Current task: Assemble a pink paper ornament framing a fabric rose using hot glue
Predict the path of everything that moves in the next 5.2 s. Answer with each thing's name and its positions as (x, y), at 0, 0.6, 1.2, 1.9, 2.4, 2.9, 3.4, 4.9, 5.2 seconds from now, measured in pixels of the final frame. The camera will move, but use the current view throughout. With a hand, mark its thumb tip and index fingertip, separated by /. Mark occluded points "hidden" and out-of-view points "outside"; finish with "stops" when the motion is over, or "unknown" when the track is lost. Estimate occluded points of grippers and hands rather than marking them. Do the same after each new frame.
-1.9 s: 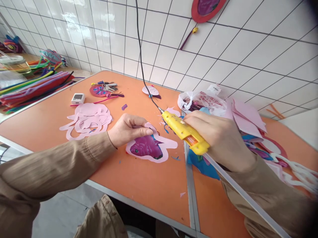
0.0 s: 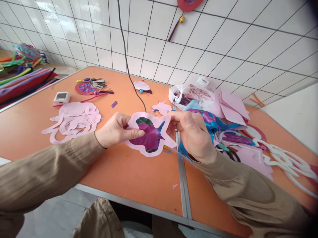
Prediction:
pink paper ornament with fabric rose: (149, 135) (146, 136) (145, 132) (148, 125) (151, 121) (149, 125) (147, 128) (157, 130) (157, 134)
left hand: (150, 136)/(142, 136) (149, 136)/(138, 137) (146, 127)/(134, 133) (139, 124)/(137, 128) (145, 126)/(144, 126) (145, 124)/(141, 128) (145, 123)/(135, 132) (146, 147)/(155, 134) (138, 119)/(139, 119)
right hand: (183, 110)/(175, 138) (181, 105)/(167, 132) (152, 131)/(156, 134) (157, 124)/(154, 112) (163, 116)/(162, 121) (165, 112)/(162, 122) (159, 118)/(161, 128) (160, 122)/(162, 98) (160, 129)/(156, 99)

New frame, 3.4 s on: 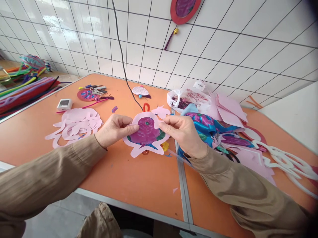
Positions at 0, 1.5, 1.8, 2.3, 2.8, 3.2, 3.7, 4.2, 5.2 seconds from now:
pink paper ornament with fabric rose: (146, 132) (155, 134) (155, 138) (151, 148) (150, 142) (153, 140) (155, 140) (151, 124) (148, 117)
left hand: (144, 127)/(134, 136) (146, 151)/(154, 137) (136, 124)/(138, 124) (147, 140)/(141, 137) (143, 130)/(140, 133) (133, 117)/(131, 116) (137, 120)/(132, 123) (141, 136)/(144, 119) (133, 110)/(143, 129)
right hand: (157, 122)/(159, 132) (158, 126)/(159, 103) (158, 133)/(154, 104) (154, 142)/(146, 113) (153, 136)/(149, 113) (154, 132)/(152, 109) (158, 126)/(155, 124) (171, 111)/(160, 114) (156, 122)/(162, 129)

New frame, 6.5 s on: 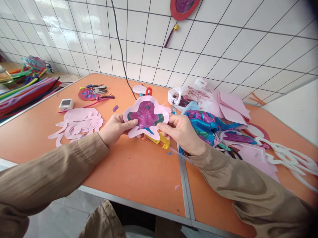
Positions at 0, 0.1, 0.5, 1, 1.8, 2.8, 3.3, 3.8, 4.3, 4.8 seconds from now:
pink paper ornament with fabric rose: (146, 116) (146, 117) (145, 118) (144, 120) (148, 126) (145, 131) (147, 134) (147, 136) stops
left hand: (143, 121)/(141, 128) (142, 121)/(141, 128) (144, 122)/(141, 129) (139, 119)/(135, 130) (147, 134)/(153, 127) (143, 133)/(149, 130) (142, 135)/(150, 133) (142, 139)/(150, 137) (142, 143)/(149, 140) (142, 140)/(143, 143)
right hand: (153, 124)/(161, 132) (153, 125)/(163, 133) (156, 120)/(165, 131) (160, 125)/(162, 101) (153, 128)/(151, 128) (156, 134)/(154, 135) (156, 135)/(158, 144) (155, 137)/(158, 146) (151, 140)/(155, 148) (150, 139)/(153, 146)

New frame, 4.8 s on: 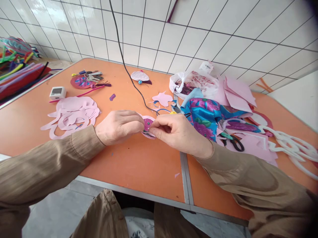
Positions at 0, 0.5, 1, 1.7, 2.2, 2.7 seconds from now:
yellow hot glue gun: (158, 127) (158, 127) (158, 127) (158, 127) (192, 92) (190, 108)
pink paper ornament with fabric rose: (147, 126) (146, 125) (145, 125) (127, 97) (126, 99) (135, 101)
left hand: (141, 129)/(142, 133) (145, 136)/(146, 140) (143, 136)/(146, 139) (124, 95)/(126, 95) (122, 99)/(135, 98) (127, 107)/(135, 102)
right hand: (149, 128)/(153, 136) (148, 130)/(153, 137) (151, 125)/(155, 134) (172, 120)/(153, 119) (181, 111)/(173, 99) (176, 123)/(175, 117)

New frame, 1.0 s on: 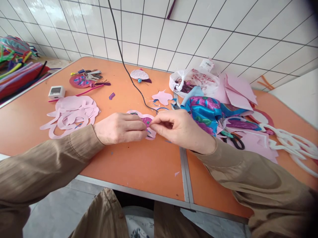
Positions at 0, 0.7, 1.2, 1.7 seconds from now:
yellow hot glue gun: (153, 126) (153, 126) (192, 90) (190, 106)
pink paper ornament with fabric rose: (145, 124) (125, 96) (124, 97) (134, 100)
left hand: (143, 135)/(145, 138) (123, 93)/(124, 94) (121, 97)/(133, 96) (125, 106)/(133, 101)
right hand: (151, 124)/(154, 132) (172, 118)/(152, 118) (181, 109)/(172, 98) (175, 122)/(174, 116)

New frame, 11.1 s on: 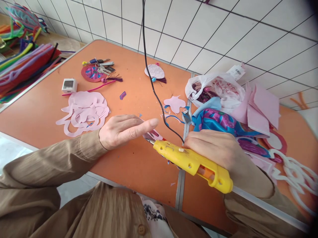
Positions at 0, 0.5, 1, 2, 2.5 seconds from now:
yellow hot glue gun: (191, 164) hidden hidden (192, 143) hidden
pink paper ornament with fabric rose: (150, 135) (151, 129) (148, 122) (212, 136) (211, 137)
left hand: (141, 128)/(158, 120) (139, 122)/(153, 113) (134, 117)/(144, 103) unknown

